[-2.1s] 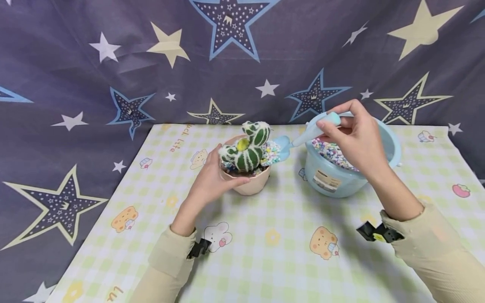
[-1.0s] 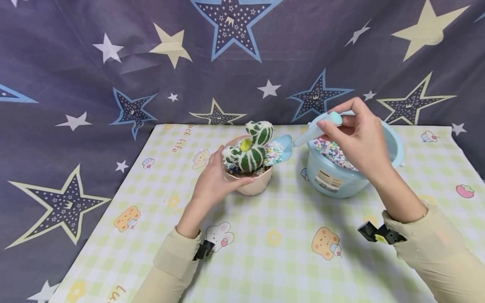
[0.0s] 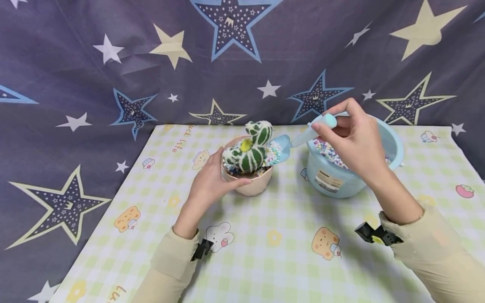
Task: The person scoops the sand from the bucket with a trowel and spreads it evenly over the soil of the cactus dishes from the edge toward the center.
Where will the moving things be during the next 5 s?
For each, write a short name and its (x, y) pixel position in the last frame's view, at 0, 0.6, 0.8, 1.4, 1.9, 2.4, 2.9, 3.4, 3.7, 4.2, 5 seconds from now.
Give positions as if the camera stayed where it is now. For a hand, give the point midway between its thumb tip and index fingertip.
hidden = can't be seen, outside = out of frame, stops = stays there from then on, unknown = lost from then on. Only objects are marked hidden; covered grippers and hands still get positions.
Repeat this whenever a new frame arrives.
light blue trowel: (302, 138) (301, 137) (301, 137) (302, 138) (299, 138) (296, 140) (297, 139) (301, 139) (307, 137) (323, 132) (349, 127)
left hand: (229, 162) (229, 162) (228, 162) (229, 162) (229, 162) (229, 163) (230, 163) (230, 162) (230, 162) (230, 160) (228, 143)
right hand: (312, 123) (311, 122) (312, 122) (312, 123) (308, 123) (304, 126) (305, 125) (313, 122) (322, 118) (345, 114) (376, 107)

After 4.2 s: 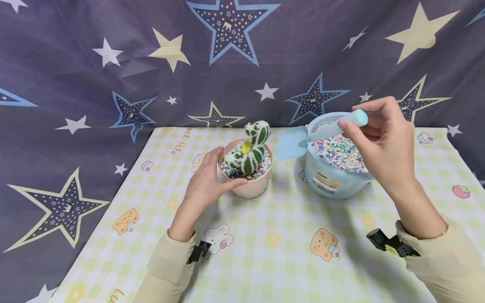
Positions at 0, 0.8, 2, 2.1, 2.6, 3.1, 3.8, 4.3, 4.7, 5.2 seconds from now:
light blue trowel: (320, 133) (345, 128) (372, 129) (373, 129) (381, 130) (391, 132) (414, 138) (421, 137) stops
left hand: (228, 162) (227, 145) (262, 146) (265, 146) (276, 146) (283, 147) (299, 152) (307, 151) (308, 149) (308, 147)
right hand: (341, 116) (371, 109) (406, 106) (409, 107) (417, 107) (430, 108) (451, 103) (449, 98) (449, 96) (448, 104)

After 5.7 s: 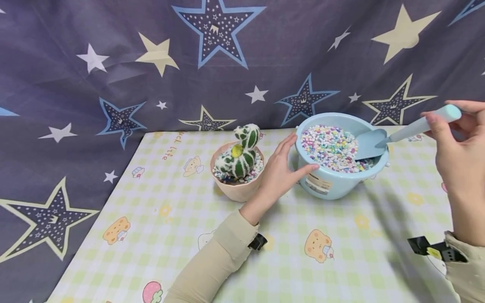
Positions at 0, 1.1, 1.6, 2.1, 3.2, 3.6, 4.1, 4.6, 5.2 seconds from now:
light blue trowel: (402, 135) (389, 132) (379, 133) (374, 140) (384, 141) (388, 142) (400, 144) stops
right hand: (431, 107) (412, 110) (399, 113) (398, 123) (413, 130) (424, 131) (436, 134) stops

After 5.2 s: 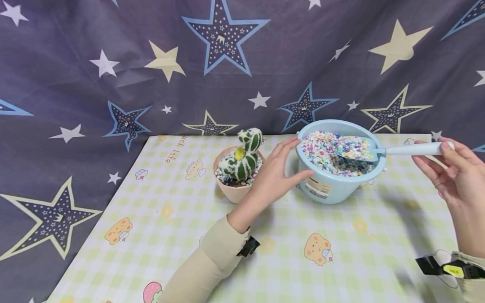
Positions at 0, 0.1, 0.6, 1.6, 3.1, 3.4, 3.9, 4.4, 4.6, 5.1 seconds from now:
light blue trowel: (394, 150) (394, 150) (387, 149) (334, 147) (300, 157) stops
left hand: (299, 154) (299, 154) (289, 146) (223, 137) (222, 168) stops
right hand: (431, 142) (430, 142) (423, 140) (371, 136) (330, 140) (328, 141) (325, 142) (322, 142) stops

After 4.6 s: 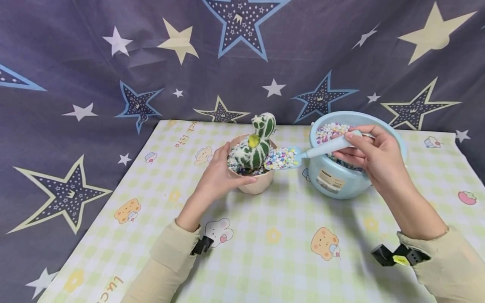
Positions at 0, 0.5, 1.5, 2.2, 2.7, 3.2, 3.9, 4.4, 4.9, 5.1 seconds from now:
light blue trowel: (312, 152) (313, 151) (311, 149) (309, 148) (308, 148) (305, 148) (301, 149) (302, 148) stops
right hand: (340, 133) (339, 132) (338, 130) (335, 128) (332, 128) (324, 128) (316, 129) (316, 130) (321, 129) (323, 128)

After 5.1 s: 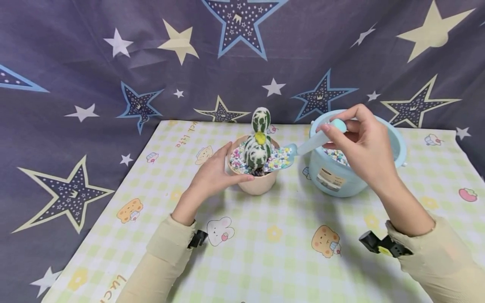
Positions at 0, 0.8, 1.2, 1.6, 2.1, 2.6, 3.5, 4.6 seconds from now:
left hand: (235, 158) (237, 157) (239, 157) (241, 156) (244, 155) (243, 155) (240, 155) (245, 154)

